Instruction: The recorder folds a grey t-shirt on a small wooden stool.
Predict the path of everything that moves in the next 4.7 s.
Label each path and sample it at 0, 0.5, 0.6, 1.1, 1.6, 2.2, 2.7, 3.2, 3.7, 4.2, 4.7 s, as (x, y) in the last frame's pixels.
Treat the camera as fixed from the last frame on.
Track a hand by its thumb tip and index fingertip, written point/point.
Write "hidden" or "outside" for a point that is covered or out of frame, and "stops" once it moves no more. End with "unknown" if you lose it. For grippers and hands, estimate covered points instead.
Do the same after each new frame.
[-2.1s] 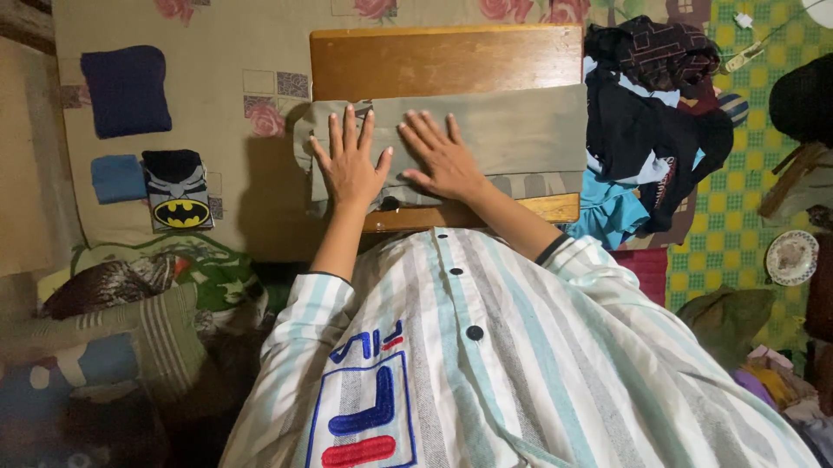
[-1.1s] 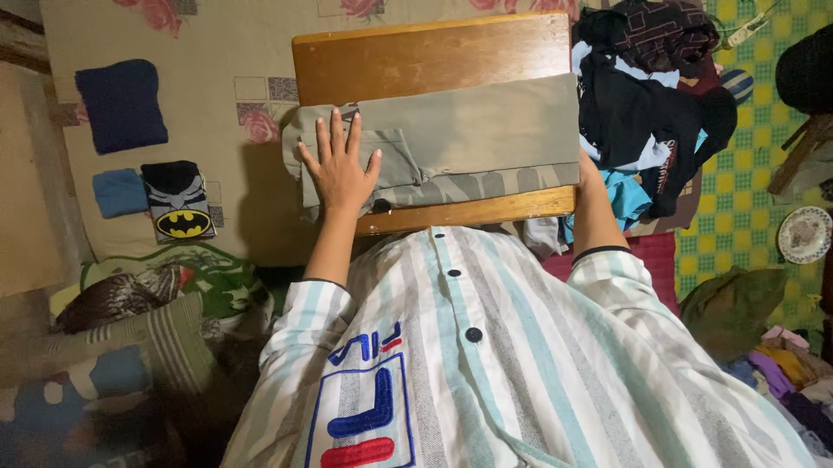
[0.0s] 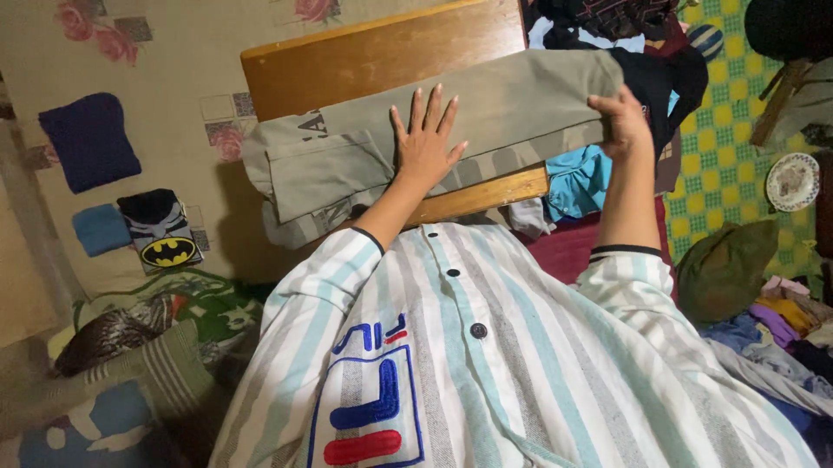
grey t-shirt: (436, 140) (457, 129) (455, 126) (384, 149) stops
left hand: (465, 144)/(455, 97) (483, 142)/(475, 92) (484, 133)/(470, 89) (376, 102)/(410, 101) (411, 136)/(379, 110) (407, 143)/(363, 104) (402, 180)/(359, 127) (416, 132)/(393, 94) (412, 133)/(396, 95) (428, 140)/(399, 94) (427, 201)/(442, 160)
right hand: (592, 99)/(598, 75) (623, 76)/(639, 52) (619, 74)/(635, 49) (432, 135)/(431, 105) (452, 128)/(445, 96) (438, 133)/(452, 84) (438, 137)/(452, 84) (439, 138)/(454, 87) (413, 134)/(416, 94) (463, 108)/(475, 65) (477, 183)/(471, 142)

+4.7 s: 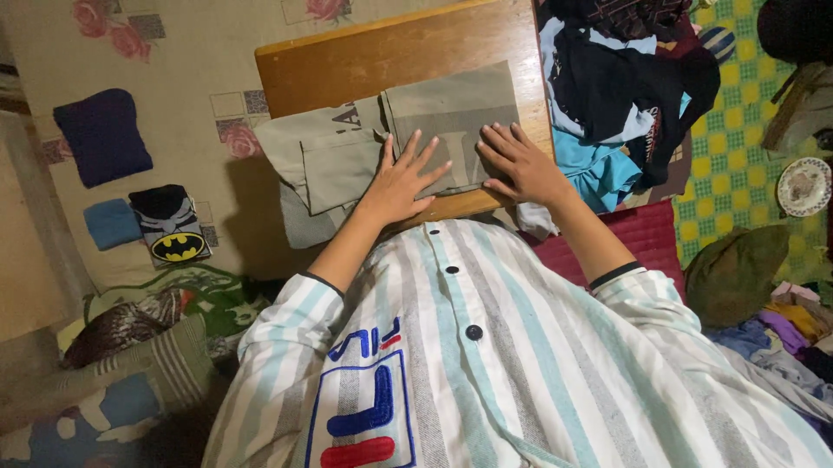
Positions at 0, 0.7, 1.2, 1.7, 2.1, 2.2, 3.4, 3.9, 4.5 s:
grey t-shirt: (391, 149) (390, 151) (389, 152) (388, 153) (389, 155) (388, 154) (409, 143) (472, 132) (426, 140)
left hand: (433, 201)/(449, 159) (414, 187)/(443, 165) (425, 187)/(437, 157) (426, 142)/(408, 102) (428, 144)/(406, 102) (427, 144)/(405, 102) (437, 146)/(408, 109) (500, 133)/(475, 99) (467, 94)/(471, 80)
right hand: (484, 183)/(479, 141) (502, 186)/(480, 151) (506, 176)/(481, 132) (438, 124)/(450, 82) (464, 107)/(494, 66) (470, 126)/(500, 84) (516, 103)/(516, 106) (571, 85)/(573, 85) (453, 98)/(466, 89)

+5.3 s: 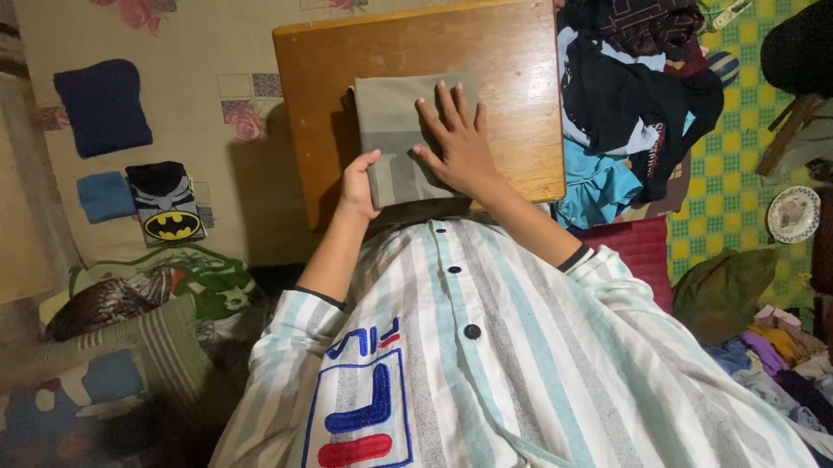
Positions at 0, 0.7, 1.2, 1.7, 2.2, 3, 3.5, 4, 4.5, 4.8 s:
left hand: (374, 151)/(397, 150) (386, 146)/(369, 112) (417, 147)/(398, 103) (420, 148)/(398, 103) (421, 150)/(398, 105) (420, 152)/(397, 105) (418, 153)/(396, 106) (417, 154)/(399, 108) (420, 155)/(375, 99) (422, 159)/(378, 103)
right hand: (415, 147)/(421, 99) (405, 157)/(412, 108) (432, 169)/(427, 128) (477, 200)/(455, 160) (474, 205)/(461, 156) (494, 188)/(482, 137) (422, 139)/(433, 96) (420, 141)/(441, 91) (422, 144)/(450, 87) (422, 142)/(453, 87)

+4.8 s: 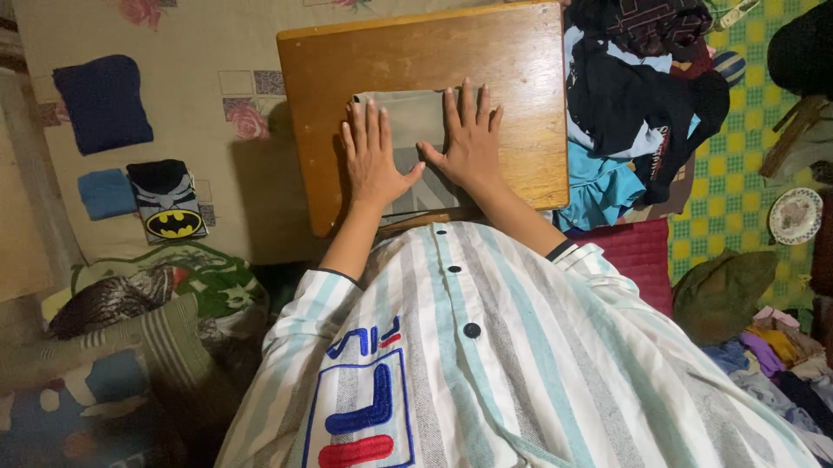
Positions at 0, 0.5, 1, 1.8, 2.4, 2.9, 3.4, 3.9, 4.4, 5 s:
grey t-shirt: (416, 151) (417, 149) (417, 149) (414, 141) (411, 136) (411, 134) (411, 133) (411, 136) (417, 134) (420, 132)
left hand: (420, 162)/(376, 105) (426, 194)/(384, 130) (425, 195)/(384, 131) (409, 131)/(401, 90) (427, 119)/(432, 81) (397, 140)/(387, 106) (396, 141)/(381, 103) (399, 135)/(382, 99) (403, 130)/(393, 93) (410, 110)/(392, 71)
right hand: (420, 144)/(451, 89) (419, 141)/(450, 87) (430, 106)/(439, 70) (454, 136)/(454, 113) (447, 159)/(463, 141) (392, 146)/(392, 107) (399, 138)/(404, 97) (421, 123)/(431, 81) (428, 122)/(443, 83) (424, 114)/(453, 66)

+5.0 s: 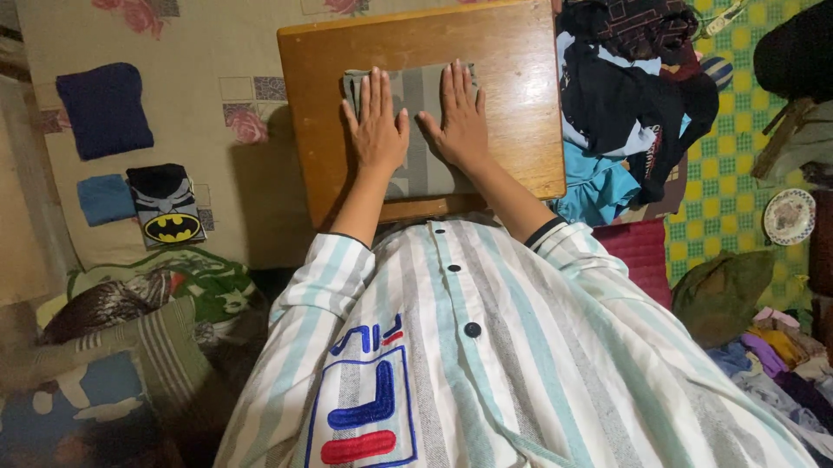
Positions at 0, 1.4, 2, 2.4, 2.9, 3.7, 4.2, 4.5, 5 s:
grey t-shirt: (414, 133) (415, 135) (415, 137) (420, 139) (396, 136) (398, 133) (402, 130) (405, 126) (408, 124)
left hand: (404, 111)/(385, 72) (371, 123)/(342, 107) (380, 124)/(351, 121) (381, 123)/(368, 134) (357, 120)/(346, 127) (363, 118)/(353, 123) (366, 115)/(354, 120) (368, 113)/(355, 115) (368, 107)/(357, 113)
right hand: (418, 115)/(446, 67) (469, 115)/(485, 100) (460, 114)/(477, 116) (460, 115)/(479, 121) (439, 110)/(454, 108) (443, 105)/(451, 108) (447, 103)/(454, 105) (449, 99)/(457, 101) (451, 98)/(460, 99)

